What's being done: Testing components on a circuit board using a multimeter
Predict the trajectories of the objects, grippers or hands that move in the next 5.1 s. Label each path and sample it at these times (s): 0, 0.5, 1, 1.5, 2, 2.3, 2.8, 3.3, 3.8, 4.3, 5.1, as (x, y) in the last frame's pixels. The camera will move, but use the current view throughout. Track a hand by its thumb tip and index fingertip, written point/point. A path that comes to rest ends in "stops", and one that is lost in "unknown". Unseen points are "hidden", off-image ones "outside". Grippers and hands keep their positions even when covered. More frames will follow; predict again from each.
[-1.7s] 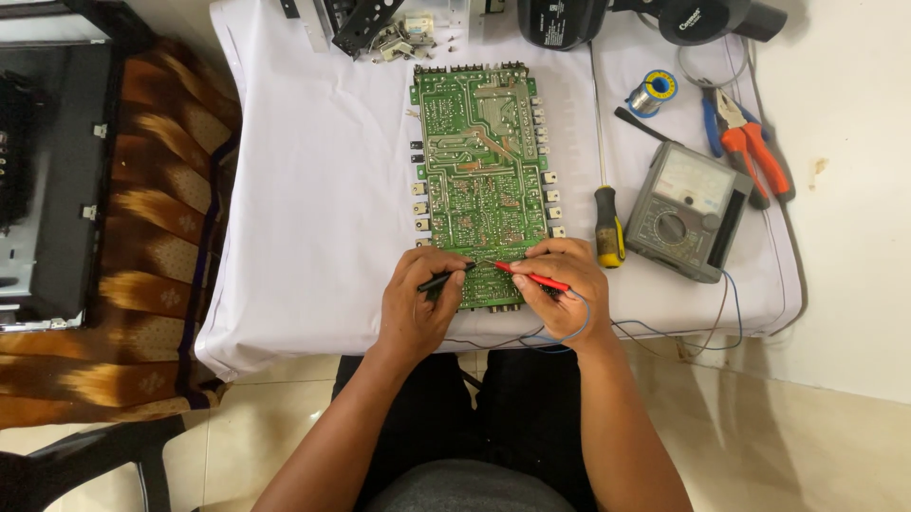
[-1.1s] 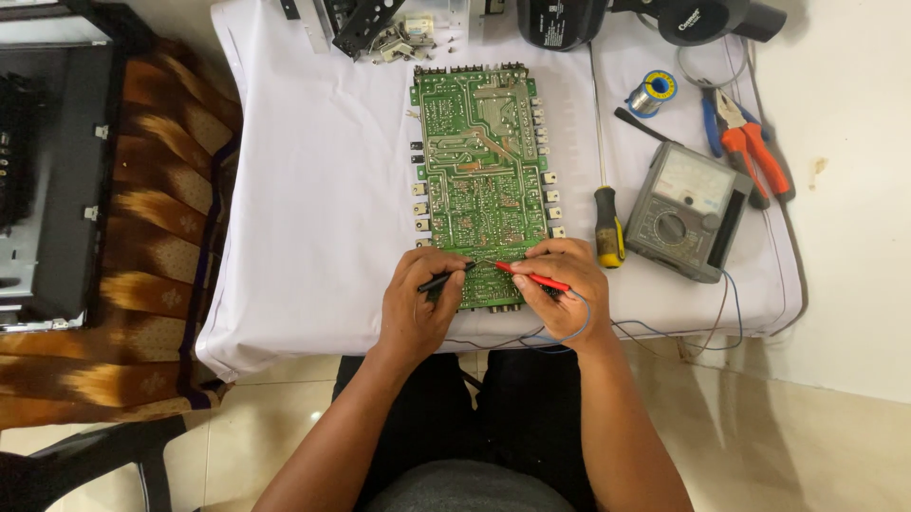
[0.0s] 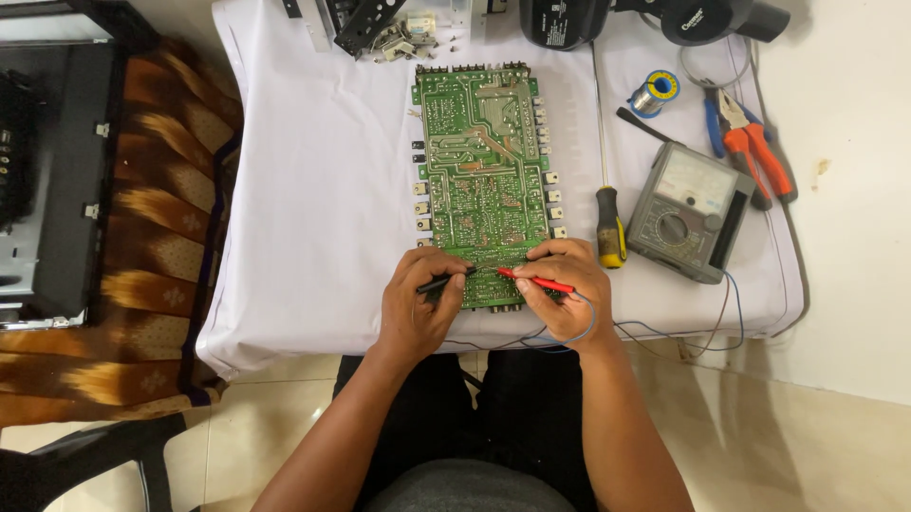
red multimeter probe: (538, 282) (538, 280) (537, 280) (538, 282) (535, 281) (535, 281) (539, 284) (543, 278) (563, 274) (560, 265) (528, 265)
black multimeter probe: (441, 282) (440, 280) (439, 282) (442, 282) (441, 282) (440, 281) (443, 282) (442, 280) (424, 272) (434, 273) (441, 279)
left hand: (460, 272)/(461, 272) (461, 271)/(460, 271) (459, 272)/(461, 272) (461, 273)/(462, 271) (459, 272)/(459, 272) (459, 272)/(459, 271) (462, 272)/(463, 270) (462, 274)/(463, 271) (443, 263)/(442, 260) (454, 264)/(451, 261) (460, 269)/(459, 261)
right hand: (517, 281)/(517, 276) (518, 280)/(518, 274) (520, 280)/(520, 275) (521, 281)/(521, 275) (518, 281)/(517, 277) (515, 281)/(514, 277) (519, 283)/(518, 277) (524, 277)/(524, 273) (546, 267)/(545, 265) (548, 264)/(549, 261) (520, 264)/(518, 253)

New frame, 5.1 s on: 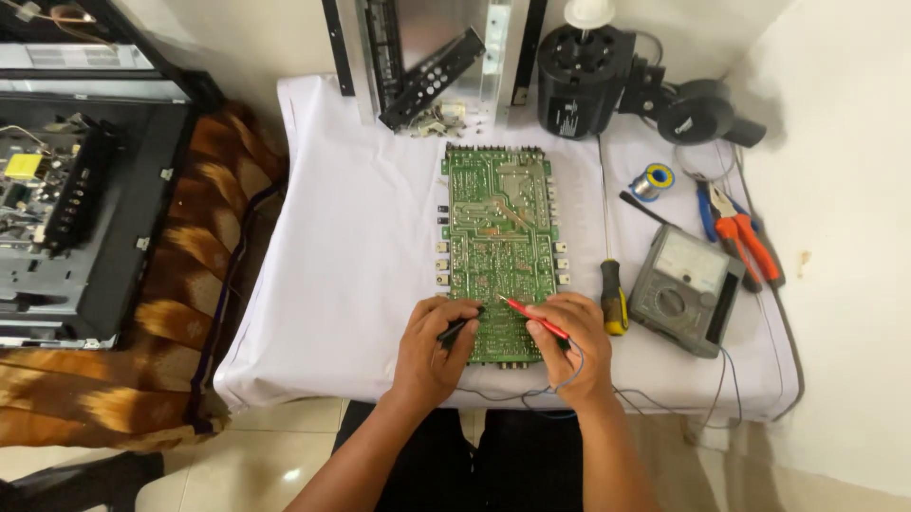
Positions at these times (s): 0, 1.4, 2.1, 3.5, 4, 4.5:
red multimeter probe: (538, 319) (545, 317) (542, 314) (554, 315) (532, 301) (513, 290)
left hand: (475, 317)/(475, 310) (473, 312)/(474, 294) (478, 314)/(481, 302) (491, 314)/(494, 303) unknown
right hand: (530, 316)/(529, 307) (540, 319)/(537, 307) (540, 319)/(535, 306) (558, 320)/(550, 308) unknown

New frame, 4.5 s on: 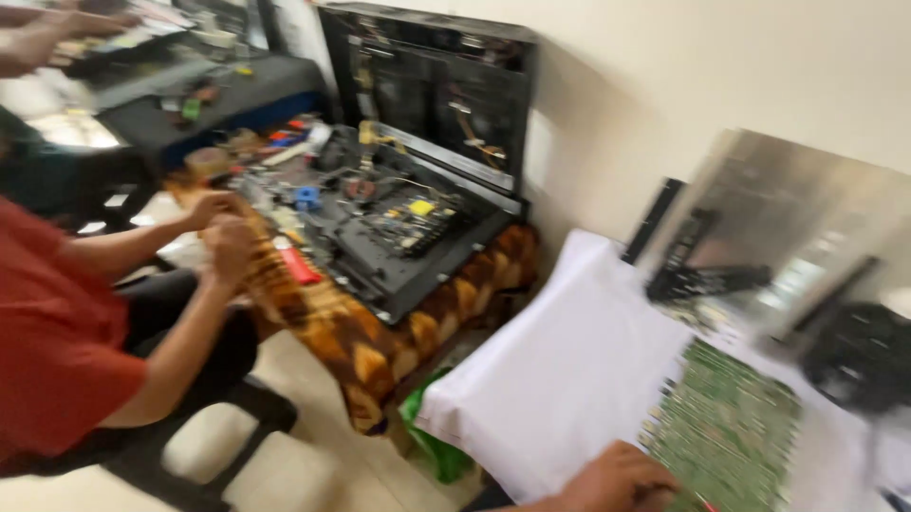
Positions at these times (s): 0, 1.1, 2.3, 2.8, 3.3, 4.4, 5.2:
red multimeter probe: (707, 506) outside hidden hidden hidden outside outside
black multimeter probe: hidden (657, 479) hidden hidden hidden (668, 484) (677, 494)
right hand: (698, 501)/(690, 485) outside unknown

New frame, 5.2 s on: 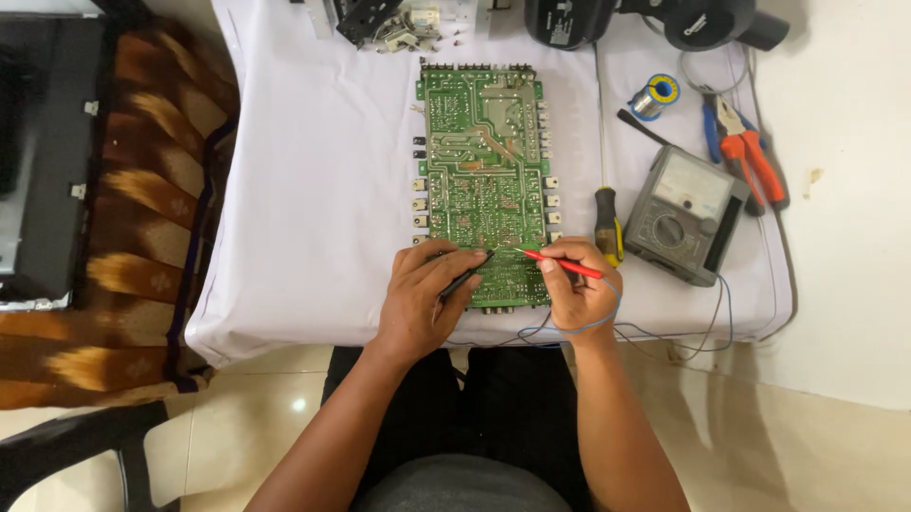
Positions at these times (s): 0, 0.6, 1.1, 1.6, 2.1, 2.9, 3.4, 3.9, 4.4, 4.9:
right hand: (548, 257)/(548, 256) (539, 263)/(539, 263) stops

